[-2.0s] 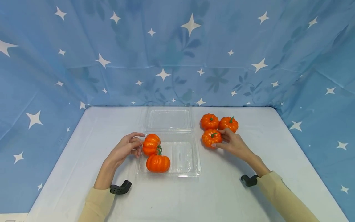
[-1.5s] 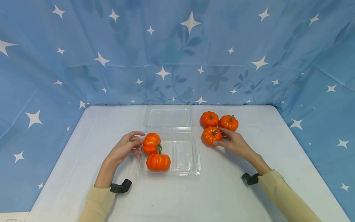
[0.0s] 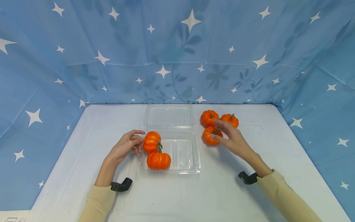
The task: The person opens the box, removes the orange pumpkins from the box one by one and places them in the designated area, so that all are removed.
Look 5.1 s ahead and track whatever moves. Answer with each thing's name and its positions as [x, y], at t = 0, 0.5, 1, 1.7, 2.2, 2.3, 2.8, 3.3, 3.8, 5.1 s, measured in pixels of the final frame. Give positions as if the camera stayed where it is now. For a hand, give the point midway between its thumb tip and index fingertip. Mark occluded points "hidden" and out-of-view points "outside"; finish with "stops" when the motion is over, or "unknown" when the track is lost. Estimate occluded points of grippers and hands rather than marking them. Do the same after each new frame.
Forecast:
small orange pumpkin: [159, 160] [159, 160] [159, 160] [159, 160] [159, 160] [159, 160] [160, 160] [161, 159] [163, 158] [194, 145]
right hand: [215, 129] [202, 137] [188, 147] [170, 155] [166, 158] [166, 158] [167, 158] [167, 158] [170, 157] [202, 148]

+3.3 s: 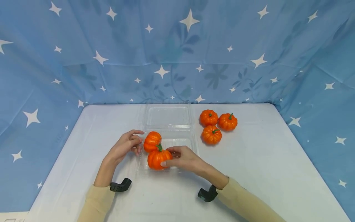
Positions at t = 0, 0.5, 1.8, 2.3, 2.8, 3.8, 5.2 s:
small orange pumpkin: [160, 159] [162, 157] [193, 145] [211, 137] [224, 133] [233, 137] [232, 139]
right hand: [166, 157] [169, 156] [201, 148] [219, 141] [234, 137] [241, 141] [237, 133]

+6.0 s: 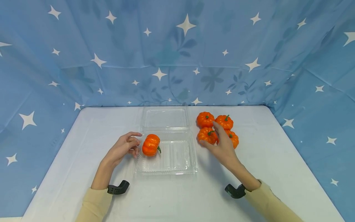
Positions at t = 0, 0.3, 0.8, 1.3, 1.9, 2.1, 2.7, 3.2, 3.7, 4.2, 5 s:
small orange pumpkin: [151, 145] [151, 145] [151, 145] [151, 145] [151, 145] [152, 146] [153, 147] [154, 148] [157, 151] [161, 153] [180, 151]
right hand: [210, 132] [198, 134] [182, 138] [170, 141] [158, 144] [157, 144] [157, 145] [158, 147] [159, 149] [164, 152] [182, 152]

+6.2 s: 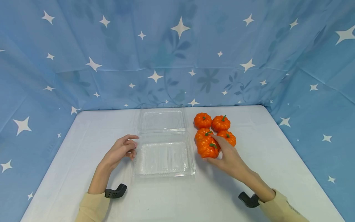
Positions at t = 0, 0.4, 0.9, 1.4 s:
small orange pumpkin: [209, 148] [214, 150] [213, 154] [212, 156]
right hand: [211, 149] [217, 151] [216, 154] [214, 156]

